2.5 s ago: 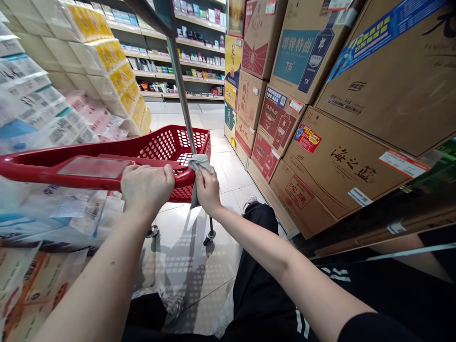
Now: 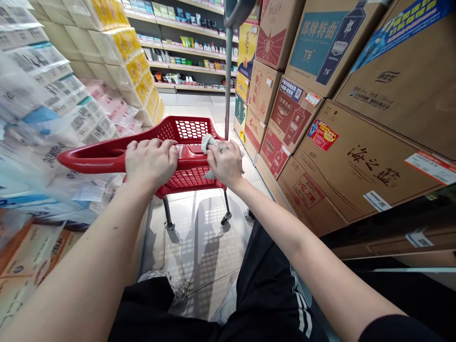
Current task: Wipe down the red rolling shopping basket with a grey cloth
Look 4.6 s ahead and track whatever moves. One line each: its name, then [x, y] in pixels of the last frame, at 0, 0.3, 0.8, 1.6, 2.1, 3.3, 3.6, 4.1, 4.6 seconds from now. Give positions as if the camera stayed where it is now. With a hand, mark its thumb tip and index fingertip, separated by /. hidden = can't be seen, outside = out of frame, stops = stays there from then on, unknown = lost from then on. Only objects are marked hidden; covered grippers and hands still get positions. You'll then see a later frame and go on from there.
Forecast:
red rolling shopping basket: [178, 155] [182, 156] [183, 159] stops
grey cloth: [209, 150] [222, 170] [231, 163] [232, 159] [220, 165] [226, 156] [205, 161] [205, 158] [197, 159]
left hand: [178, 149]/[177, 144] [185, 149]/[181, 143] [181, 148]/[177, 148] [189, 147]/[184, 147] [186, 150]/[180, 146] [171, 155]/[163, 169] [167, 156]/[160, 168] [172, 156]/[166, 170] [171, 157]/[164, 171]
right hand: [209, 151]/[209, 149] [208, 140]/[217, 153] [219, 135]/[224, 146] [227, 136]/[228, 144] [217, 142]/[217, 140] [213, 131]/[215, 137] [191, 137]/[197, 143] [174, 133]/[192, 145] [166, 131]/[184, 140]

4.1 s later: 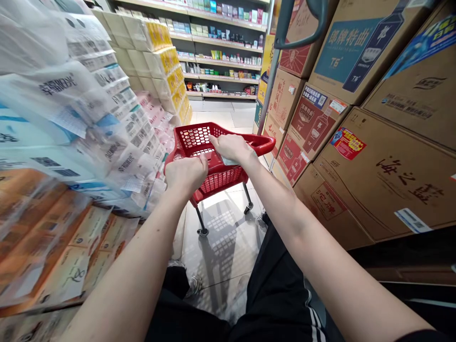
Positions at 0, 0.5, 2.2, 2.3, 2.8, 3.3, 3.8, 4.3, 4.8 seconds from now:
grey cloth: [229, 160] [223, 160] [220, 160] [216, 159] [234, 156] [216, 163] [233, 151] [244, 156] [255, 150]
left hand: [204, 157]/[196, 168] [202, 158]/[194, 169] [198, 154]/[191, 143] [198, 153]/[191, 139] [197, 153]/[195, 140] [198, 153]/[188, 145] [194, 154]/[186, 148] [199, 153]/[191, 148] [184, 156]/[181, 157]
right hand: [206, 136]/[219, 147] [200, 134]/[212, 142] [211, 141]/[209, 141] [215, 148]/[212, 141] [235, 137]/[234, 142] [201, 144]/[213, 149] [245, 145]/[245, 148] [243, 144]/[241, 140] [255, 139]/[250, 146]

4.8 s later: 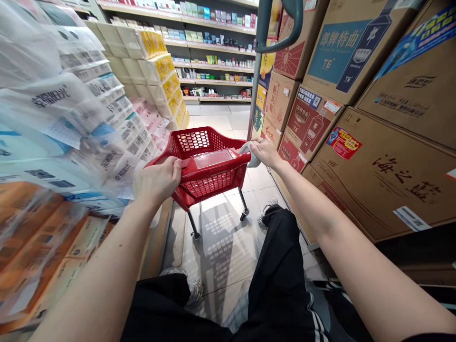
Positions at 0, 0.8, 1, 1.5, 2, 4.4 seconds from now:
grey cloth: [250, 154] [249, 155] [248, 157] [228, 154] [193, 167] [251, 146]
left hand: [179, 163]/[176, 164] [172, 170]/[165, 179] [167, 167]/[163, 176] [166, 169]/[162, 179] [167, 169]/[159, 179] [175, 165]/[167, 176]
right hand: [250, 143]/[246, 150] [252, 142]/[246, 146] [248, 145]/[244, 149] [220, 168]/[221, 156] [207, 180]/[200, 169] [247, 143]/[246, 142]

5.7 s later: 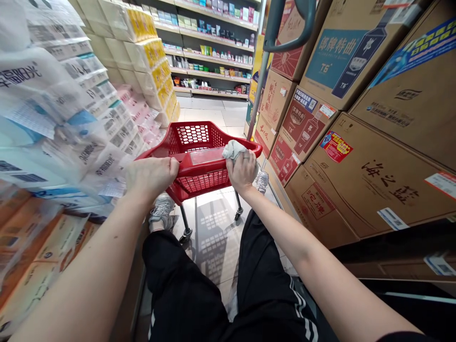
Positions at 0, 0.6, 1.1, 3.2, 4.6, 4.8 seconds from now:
red rolling shopping basket: [202, 160] [200, 160] [201, 160] [211, 156] [209, 158] [207, 158]
grey cloth: [234, 150] [231, 147] [206, 145] hidden [197, 171] [198, 170]
right hand: [230, 161]/[237, 154] [229, 142]/[231, 148] [202, 143]/[210, 150] [228, 141]/[217, 141] [231, 141]/[232, 151] [231, 140]/[233, 151]

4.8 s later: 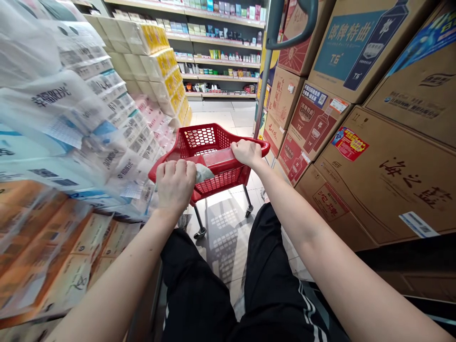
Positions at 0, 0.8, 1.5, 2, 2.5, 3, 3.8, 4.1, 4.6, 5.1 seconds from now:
grey cloth: [202, 173] [206, 170] [206, 174] [206, 178] [204, 174] [206, 174] [205, 169] [205, 174] [210, 174] [222, 172]
left hand: [193, 176]/[196, 167] [204, 164]/[193, 172] unknown
right hand: [234, 141]/[237, 152] [240, 141]/[243, 151] [244, 142]/[246, 151] [246, 141]/[248, 152] [245, 141]/[246, 150] [246, 140]/[248, 150] [248, 139]/[249, 149] [249, 139]/[251, 149] [249, 137]/[249, 145] [241, 139]/[245, 148]

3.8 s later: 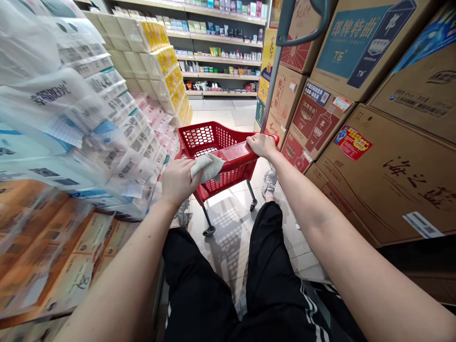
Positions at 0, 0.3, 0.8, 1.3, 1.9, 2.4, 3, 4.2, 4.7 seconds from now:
grey cloth: [207, 168] [207, 174] [211, 173] [223, 171] [212, 172] [214, 162] [208, 164] hidden hidden
left hand: [202, 169]/[200, 169] [203, 178]/[204, 165] [208, 162]/[200, 173] [222, 175]/[219, 172] [208, 173]/[213, 164] [213, 156]/[215, 167] [202, 163]/[203, 159] unknown

